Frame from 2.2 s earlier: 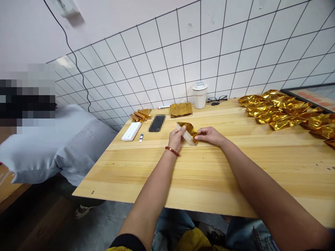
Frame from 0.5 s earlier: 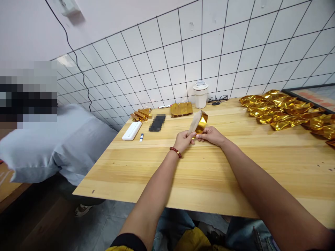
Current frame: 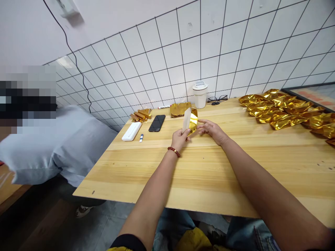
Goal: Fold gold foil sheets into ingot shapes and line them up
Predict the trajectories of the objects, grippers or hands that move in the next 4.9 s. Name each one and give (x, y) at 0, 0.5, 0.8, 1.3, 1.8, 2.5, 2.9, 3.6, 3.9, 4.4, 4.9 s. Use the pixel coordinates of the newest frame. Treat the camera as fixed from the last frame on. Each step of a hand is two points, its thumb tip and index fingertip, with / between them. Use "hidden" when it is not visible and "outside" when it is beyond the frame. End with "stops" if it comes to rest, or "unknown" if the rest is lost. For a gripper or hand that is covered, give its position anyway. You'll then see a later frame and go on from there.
folded gold foil sheet with pale backing: (191, 120) (199, 126) (197, 127) (195, 127) (196, 129) (190, 130) (189, 126) stops
left hand: (193, 128)/(189, 137) (198, 133)/(193, 141) (198, 133)/(194, 136) (189, 126)/(185, 131) (191, 128)/(187, 130) (199, 136)/(195, 129) (199, 135)/(197, 134) (200, 134)/(198, 137) (200, 134)/(197, 140) stops

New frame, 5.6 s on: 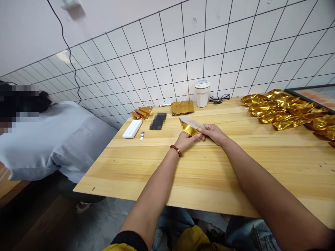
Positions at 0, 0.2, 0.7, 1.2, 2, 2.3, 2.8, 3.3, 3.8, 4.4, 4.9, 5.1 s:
left hand: (202, 135)/(199, 138) (200, 133)/(199, 133) (179, 119)/(183, 124) (187, 124)/(184, 127) (190, 125)/(187, 126) (191, 126)/(188, 127) (199, 134)/(195, 131) (195, 128)/(191, 134) (198, 134)/(193, 128) (194, 129)/(191, 130) (200, 134)/(196, 129) (197, 132)/(194, 129)
right hand: (197, 129)/(200, 135) (198, 129)/(200, 133) (196, 131)/(198, 133) (198, 129)/(200, 131) (200, 127)/(201, 126) (199, 129)/(199, 128) (197, 133)/(198, 133) stops

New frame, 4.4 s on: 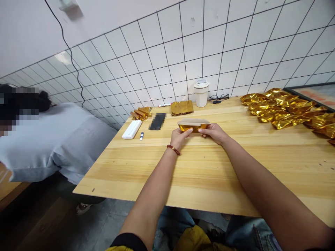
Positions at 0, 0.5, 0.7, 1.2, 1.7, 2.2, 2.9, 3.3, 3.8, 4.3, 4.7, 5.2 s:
left hand: (194, 129)/(191, 130) (200, 134)/(195, 129) (197, 132)/(194, 129) (192, 127)/(188, 130) (196, 130)/(192, 134) (199, 134)/(197, 131) (197, 132)/(195, 131) (198, 134)/(196, 132) (193, 127)/(189, 131) (199, 134)/(194, 130) (193, 128)/(190, 128) (198, 132)/(195, 130)

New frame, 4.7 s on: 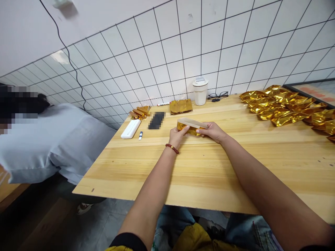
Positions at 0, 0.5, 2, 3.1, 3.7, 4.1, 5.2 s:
folded gold foil sheet with pale backing: (191, 126) (190, 125) (194, 119) (188, 119) (188, 120) (189, 119) (192, 119)
left hand: (191, 127)/(189, 127) (196, 131)/(194, 129) (198, 131)/(193, 134) (197, 130)/(193, 133) (198, 131)/(195, 132) (193, 127)/(190, 133) (195, 129)/(191, 134)

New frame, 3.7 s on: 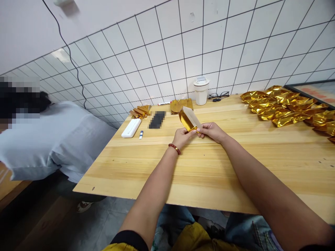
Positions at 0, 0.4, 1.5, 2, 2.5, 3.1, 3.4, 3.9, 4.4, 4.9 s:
left hand: (199, 131)/(196, 131) (194, 126)/(191, 133) (196, 129)/(192, 133) (198, 132)/(196, 131) (195, 130)/(192, 132) (194, 127)/(191, 131) (198, 131)/(196, 134) (191, 125)/(189, 131) (194, 127)/(192, 132) (198, 131)/(195, 133)

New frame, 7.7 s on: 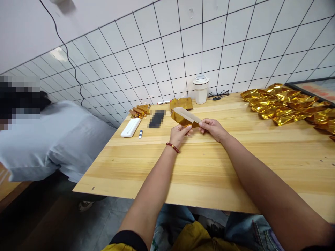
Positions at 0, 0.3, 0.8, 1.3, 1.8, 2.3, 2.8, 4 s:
folded gold foil sheet with pale backing: (185, 117) (186, 118) (188, 120) (197, 130) (198, 130) (198, 134) (198, 131) (194, 124)
left hand: (194, 125)/(190, 128) (195, 126)/(191, 128) (193, 126)/(190, 124) (200, 137)/(197, 128) (196, 130)/(193, 126) (197, 131)/(194, 126) (190, 124)/(193, 125) (190, 123)/(187, 123)
right hand: (198, 125)/(200, 127) (197, 126)/(199, 130) (194, 134)/(197, 135) (197, 131)/(194, 124) (199, 125)/(198, 115) (199, 123)/(199, 120) (200, 122)/(201, 118) (200, 121)/(199, 116)

